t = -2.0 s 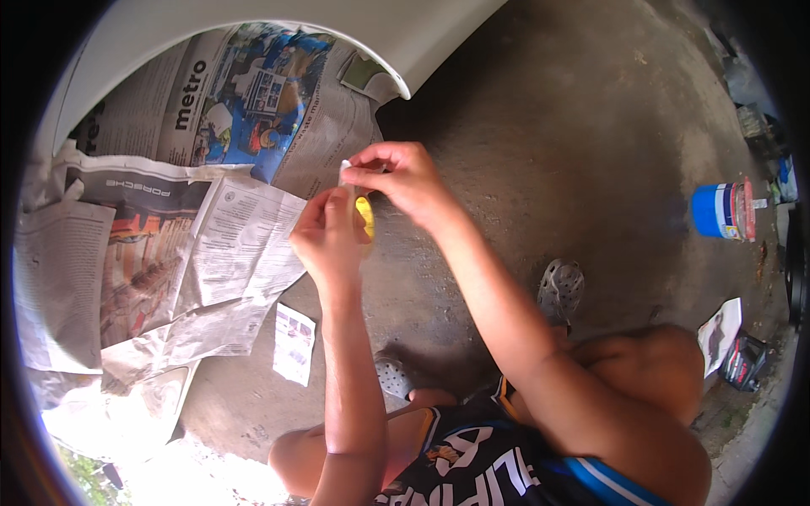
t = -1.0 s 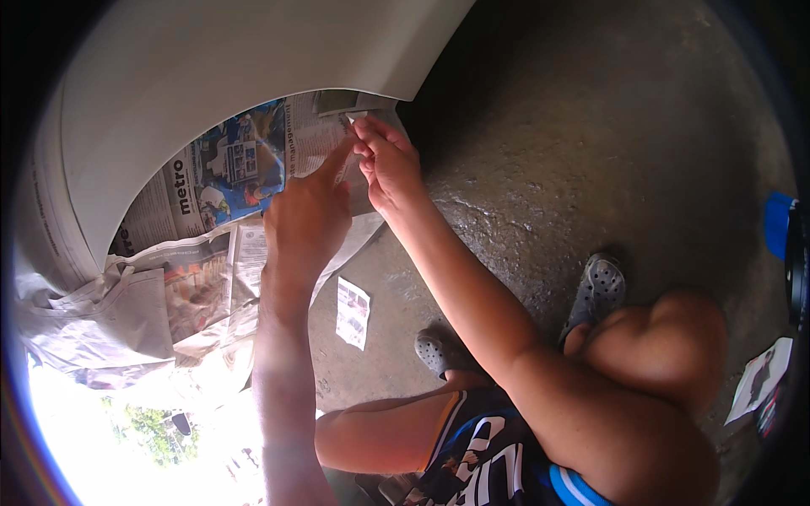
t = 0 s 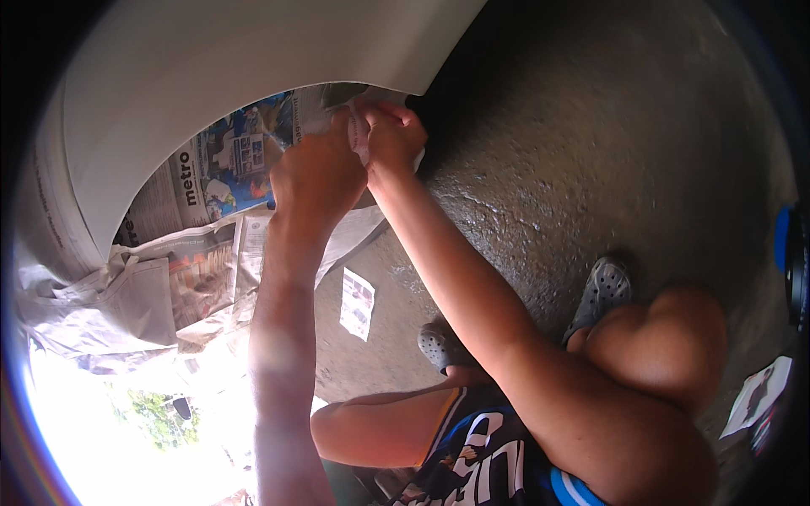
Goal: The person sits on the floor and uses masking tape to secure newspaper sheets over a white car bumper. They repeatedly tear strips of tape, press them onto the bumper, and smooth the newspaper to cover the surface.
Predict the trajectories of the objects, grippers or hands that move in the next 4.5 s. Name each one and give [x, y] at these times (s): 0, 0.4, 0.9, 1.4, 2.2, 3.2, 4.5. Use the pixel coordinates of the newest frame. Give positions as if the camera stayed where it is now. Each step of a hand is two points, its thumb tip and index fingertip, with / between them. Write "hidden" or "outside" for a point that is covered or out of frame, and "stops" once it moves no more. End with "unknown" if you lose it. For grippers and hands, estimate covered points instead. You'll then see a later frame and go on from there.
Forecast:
masking tape roll: hidden [299, 334] [357, 298] [340, 318] [370, 317] [383, 342] [388, 342]
small folded newspaper piece: [357, 304] [357, 304] [362, 301] [353, 299] [400, 347] [384, 317] [385, 329]
left hand: [345, 152]/[345, 111] [309, 305]/[311, 293] [384, 289]/[372, 283] [357, 302]/[354, 301] [380, 345]/[382, 342] [387, 387]/[387, 373] [386, 390]/[388, 376]
right hand: [361, 102]/[378, 102] [371, 95]/[390, 98] [412, 109]/[419, 93] [393, 122]/[398, 92] [444, 88]/[449, 77] [440, 33]/[435, 35] [437, 44]/[438, 40]

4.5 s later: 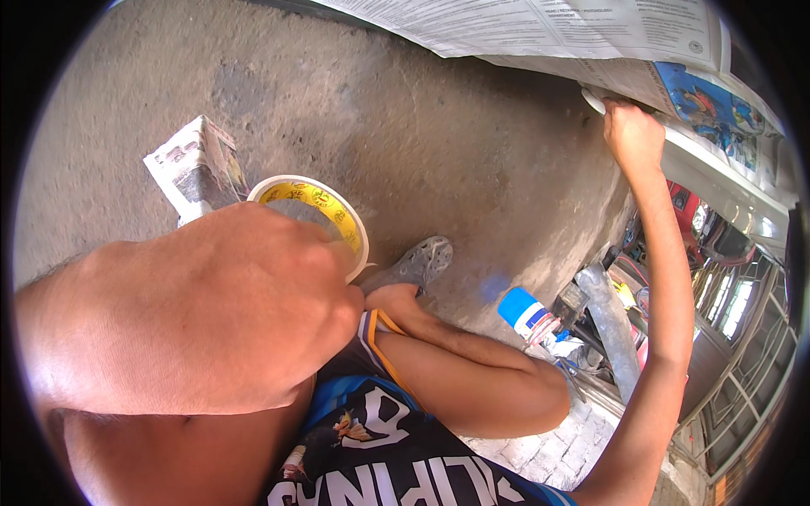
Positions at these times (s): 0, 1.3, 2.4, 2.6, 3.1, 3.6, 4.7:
masking tape roll: [308, 228] [291, 220] [658, 140] [767, 175] hidden hidden [761, 326]
small folded newspaper piece: [197, 171] [182, 170] [639, 305] [702, 320] hidden hidden [744, 352]
left hand: [279, 352]/[285, 316] [278, 344]/[277, 310] [566, 388]/[595, 295] [682, 381]/[675, 336] unknown
right hand: [610, 113]/[609, 110] [589, 160]/[605, 109] [606, 298]/[618, 284] [656, 319]/[676, 309] unknown

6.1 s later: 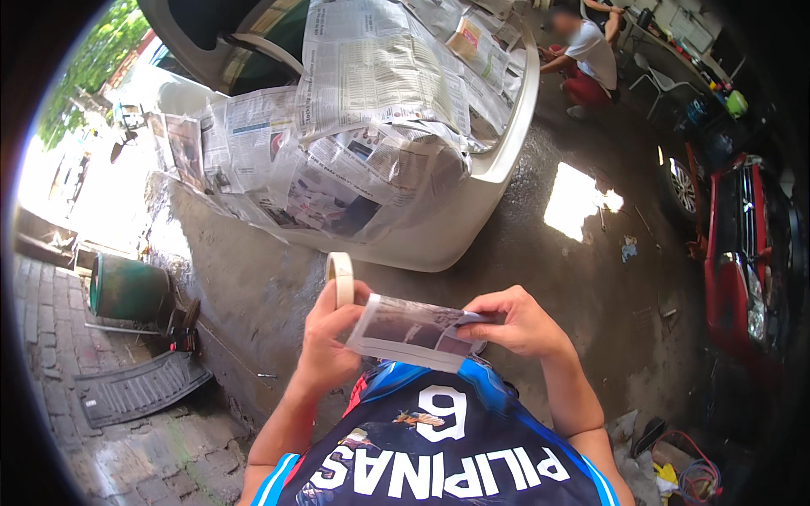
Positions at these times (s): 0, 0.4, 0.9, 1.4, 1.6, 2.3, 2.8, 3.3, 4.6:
masking tape roll: [339, 280] [250, 250] [225, 298] [219, 296] [223, 285] [264, 283] [437, 317] [527, 339] [517, 389]
small folded newspaper piece: [411, 333] [316, 271] [335, 25] [298, 38] [307, 43] stops
left hand: [376, 329]/[378, 314] [277, 273]/[277, 263] [243, 300]/[247, 299] [238, 299]/[241, 296] [242, 291]/[245, 289] [271, 287]/[273, 273] [436, 323]/[429, 296] [533, 347]/[520, 319] [512, 400]/[507, 397]
right hand: [463, 334]/[454, 323] [345, 243]/[337, 232] [372, 16]/[388, 11] [311, 41]/[352, 33] [320, 31]/[364, 24] [455, 313]/[469, 310] [484, 319]/[473, 306] [542, 336]/[533, 331] [533, 365]/[528, 355]

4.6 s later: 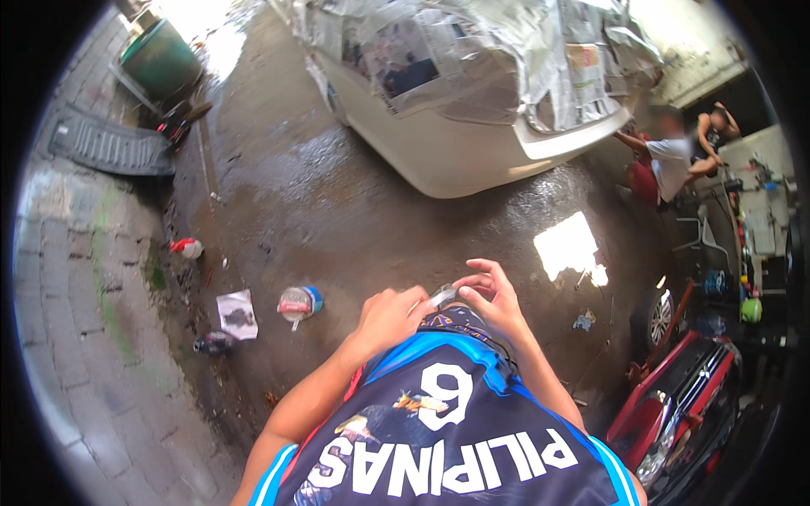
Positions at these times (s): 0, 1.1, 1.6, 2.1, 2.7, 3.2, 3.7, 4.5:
masking tape roll: [437, 300] [497, 290] [552, 256] [490, 137] [461, 11] [469, 18] [474, 13] [474, 13]
small folded newspaper piece: outside outside outside outside outside outside [600, 56] [586, 254]
left hand: [426, 306]/[422, 305] [491, 293]/[480, 292] [550, 257]/[541, 258] [502, 140]/[476, 119] [473, 34]/[489, 16] [486, 46]/[489, 21] [566, 78]/[515, 36] [571, 247]/[567, 239]
right hand: [466, 288]/[466, 278] [517, 287]/[513, 277] [561, 220]/[555, 216] [558, 163]/[549, 160] outside outside [622, 74]/[618, 70] [615, 239]/[608, 233]

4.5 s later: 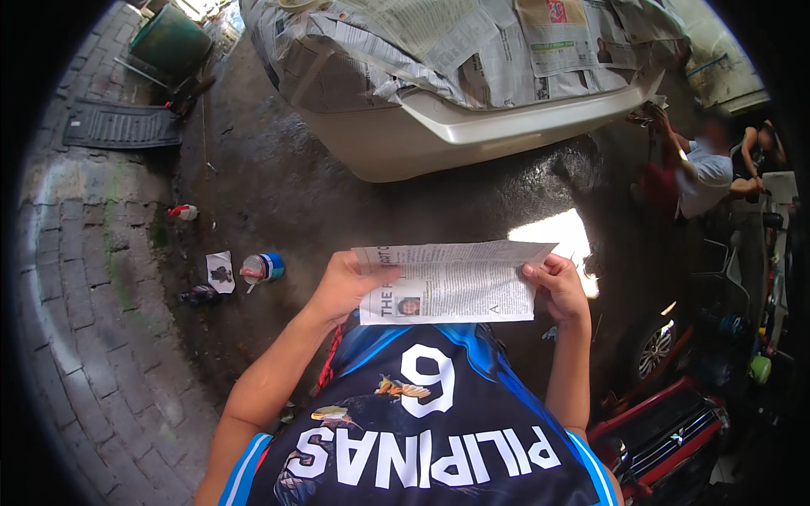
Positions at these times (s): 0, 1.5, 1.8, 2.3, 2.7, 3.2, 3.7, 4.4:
small folded newspaper piece: [449, 282] [325, 325] [332, 313] [349, 305] [348, 287] [352, 295] [343, 297] [262, 246]
left hand: [399, 275]/[405, 261] [317, 329]/[324, 318] [320, 322]/[323, 306] [312, 337]/[314, 319] [306, 326]/[302, 305] [320, 347]/[322, 304] [316, 343]/[324, 328] [285, 318]/[284, 305]
right hand: [525, 266]/[520, 255] [355, 303]/[350, 285] [346, 290]/[348, 268] [386, 274]/[383, 247] [375, 272]/[378, 254] [348, 287]/[342, 269] [365, 259]/[349, 242] [306, 322]/[309, 312]

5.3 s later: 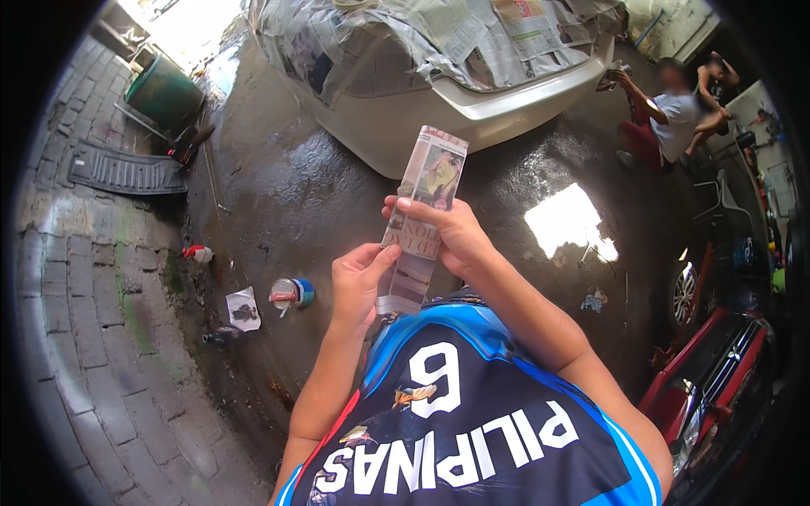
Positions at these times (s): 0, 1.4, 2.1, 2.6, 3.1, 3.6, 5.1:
small folded newspaper piece: [421, 221] [410, 224] [418, 275] [373, 176] [413, 237] [400, 256] [520, 201]
left hand: [392, 249]/[396, 246] [385, 205]/[393, 204] [403, 252]/[404, 253] [378, 219]/[396, 218] [405, 238]/[416, 237] [384, 254]/[388, 259] [493, 198]/[482, 201]
right hand: [406, 202]/[399, 196] [385, 199]/[383, 182] [436, 216]/[441, 207] [431, 218]/[432, 215] [410, 201]/[411, 188] [467, 135]/[470, 128] [544, 194]/[544, 191]

